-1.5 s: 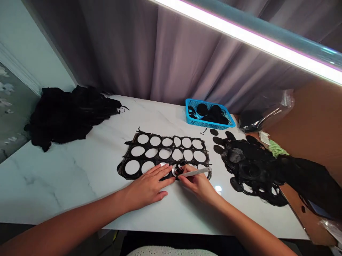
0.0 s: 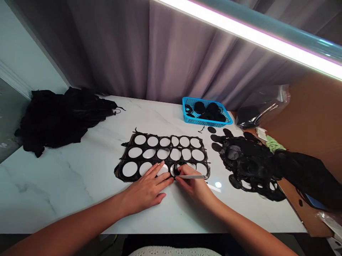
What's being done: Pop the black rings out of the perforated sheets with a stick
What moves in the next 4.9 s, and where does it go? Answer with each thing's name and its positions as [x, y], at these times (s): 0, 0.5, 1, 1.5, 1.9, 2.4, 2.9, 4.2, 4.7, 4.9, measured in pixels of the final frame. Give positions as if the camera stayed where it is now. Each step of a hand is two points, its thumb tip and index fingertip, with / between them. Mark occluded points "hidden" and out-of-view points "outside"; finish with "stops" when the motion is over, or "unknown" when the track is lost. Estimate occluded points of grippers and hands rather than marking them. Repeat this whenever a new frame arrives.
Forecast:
white stick tool: [191, 177] [198, 177] [206, 146] [180, 165] [176, 179] [178, 181] [183, 166] [177, 163] [178, 156] [175, 177]
bunch of thin black rings: [177, 169] [185, 157] [187, 150] [164, 167] [160, 171] [161, 171] [173, 156] [162, 158] [162, 157] [163, 160]
left hand: [163, 193]/[175, 180] [163, 192]/[176, 181] [159, 189]/[171, 175] [148, 194]/[157, 181] [149, 196]/[159, 182] [149, 197]/[159, 182] [148, 196]/[158, 183] [158, 187]/[164, 173] stops
right hand: [178, 176]/[184, 182] [191, 164]/[187, 165] [189, 147]/[197, 151] [164, 173]/[173, 175] [163, 178]/[169, 182] [163, 179]/[169, 183] [177, 158]/[176, 161] [166, 163]/[169, 167] [166, 160]/[170, 164] [164, 168]/[163, 172]

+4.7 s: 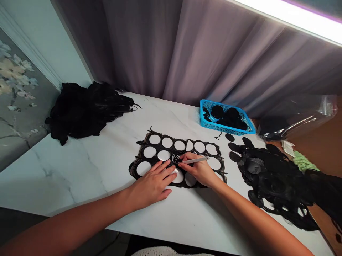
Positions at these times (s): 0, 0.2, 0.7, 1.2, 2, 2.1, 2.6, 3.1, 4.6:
white stick tool: [194, 161] [190, 182] [223, 137] [207, 143] [199, 145] [198, 145] [194, 146] [187, 156] [178, 152]
black sheet with open round holes: [177, 156] [178, 156] [179, 161] [182, 161] [182, 159] [182, 159] [182, 161] [182, 162] [175, 161]
bunch of thin black rings: [177, 159] [178, 163] [205, 133] [190, 145] [199, 139] [206, 136] [184, 142] [181, 141] [171, 140]
left hand: [170, 188]/[178, 176] [170, 189]/[178, 177] [167, 190]/[177, 176] [176, 170]/[184, 161] [176, 176]/[185, 164] [176, 176]/[185, 164] [178, 176]/[184, 163] [178, 176]/[184, 163] [167, 168]/[167, 154]
right hand: [181, 163]/[185, 167] [179, 171]/[177, 175] [207, 132]/[213, 139] [195, 148]/[200, 149] [205, 132]/[209, 134] [209, 130]/[213, 133] [182, 149]/[187, 153] [185, 147]/[184, 150] [175, 144]/[173, 147]

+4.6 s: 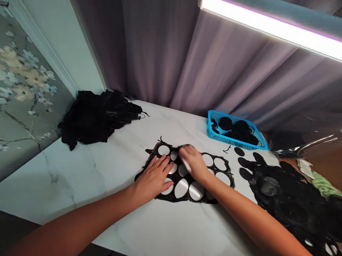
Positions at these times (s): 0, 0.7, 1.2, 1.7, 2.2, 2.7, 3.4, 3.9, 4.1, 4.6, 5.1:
white stick tool: [186, 164] [188, 136] [199, 135] [218, 133] [217, 119] [176, 147] [171, 161] [215, 134] [216, 146] [220, 160] [227, 156]
black sheet with open round holes: [183, 174] [184, 176] [186, 176] [186, 175] [188, 175] [187, 176] [187, 178] [189, 177] [190, 175] [194, 177] [194, 177]
bunch of thin black rings: [179, 150] [174, 145] [182, 141] [200, 128] [195, 124] [162, 148] [161, 149] [192, 142] [195, 152] [198, 166] [179, 154]
left hand: [173, 180]/[175, 165] [162, 176]/[164, 160] [164, 176]/[165, 161] [164, 176]/[164, 161] [163, 177]/[163, 161] [164, 177]/[165, 162] [164, 177]/[165, 169] [164, 169]/[164, 161] [179, 163]/[184, 145] [200, 176]/[208, 148] [186, 146]/[188, 137]
right hand: [183, 155]/[181, 158] [174, 144]/[180, 145] [187, 134]/[190, 132] [202, 122]/[204, 121] [196, 117]/[203, 118] [164, 152]/[171, 154] [164, 160]/[163, 162] [197, 136]/[205, 139] [199, 152]/[206, 154] [206, 169]/[214, 169] [215, 153]/[216, 160]

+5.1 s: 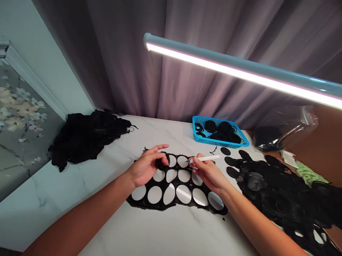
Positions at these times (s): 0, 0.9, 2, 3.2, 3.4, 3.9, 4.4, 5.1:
white stick tool: [206, 159] [173, 178] [159, 173] [200, 144] [186, 165] [172, 196] [170, 222] [155, 181]
bunch of thin black rings: [161, 163] [137, 187] [131, 191] [123, 188] [129, 203] [136, 212] [137, 211] [121, 214]
left hand: [166, 154]/[169, 146] [151, 202]/[154, 185] [144, 204]/[146, 186] [140, 197]/[141, 180] [144, 212]/[149, 197] [147, 225]/[152, 207] [146, 226]/[154, 209] [135, 224]/[139, 206]
right hand: [195, 157]/[198, 164] [162, 181]/[165, 185] [148, 182]/[154, 183] [182, 148]/[192, 150] [170, 172]/[177, 172] [156, 204]/[163, 206] [157, 212]/[156, 218] [139, 197]/[148, 194]

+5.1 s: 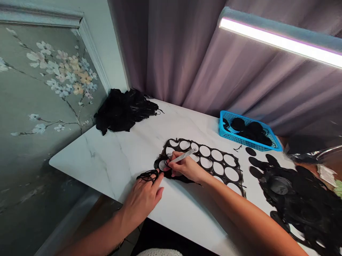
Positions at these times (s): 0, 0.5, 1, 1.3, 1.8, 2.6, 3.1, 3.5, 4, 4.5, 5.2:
white stick tool: [183, 156] [179, 167] [178, 183] [219, 139] [249, 153] [275, 164] [276, 166] [277, 166] [285, 173] [240, 188] [337, 187]
black sheet with open round holes: [203, 164] [200, 166] [199, 166] [196, 165] [213, 148] [213, 148] [213, 148] [213, 148] [213, 148] [205, 152] [290, 172]
bunch of thin black rings: [148, 176] [148, 177] [149, 178] [147, 176] [213, 160] [233, 160] [234, 159] [240, 155] [228, 166] [231, 171] [227, 132]
left hand: [159, 186]/[163, 173] [158, 187]/[163, 176] [157, 187]/[162, 178] [155, 185]/[163, 175] [214, 137]/[221, 145] [225, 141]/[236, 150] [223, 138]/[238, 146] [262, 180]/[267, 170] [245, 211]/[259, 185] [251, 217]/[251, 197] [230, 138]/[239, 132]
right hand: [168, 164]/[174, 165] [166, 173]/[172, 174] [167, 177]/[168, 182] [204, 133]/[206, 138] [230, 160]/[233, 163] [257, 161]/[261, 167] [254, 161]/[258, 169] [256, 161]/[257, 168] [255, 158]/[249, 160] [226, 174]/[227, 174] outside

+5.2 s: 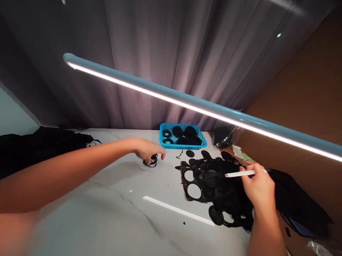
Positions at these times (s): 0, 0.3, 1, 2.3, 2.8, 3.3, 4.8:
white stick tool: [240, 174] [222, 177] [221, 178] hidden hidden [194, 188] [210, 235]
bunch of thin black rings: [151, 161] [165, 132] [170, 137] [165, 145] stops
black sheet with filled circles: hidden hidden hidden [61, 151] [63, 151] [117, 184] [144, 193]
left hand: [157, 165]/[163, 156] [166, 135]/[176, 127] [176, 138]/[175, 136] [88, 157]/[86, 150] [70, 150]/[66, 145] [135, 204]/[145, 187] [89, 223]/[99, 221]
right hand: [242, 169]/[249, 174] [218, 168]/[227, 175] [216, 167]/[225, 175] unknown

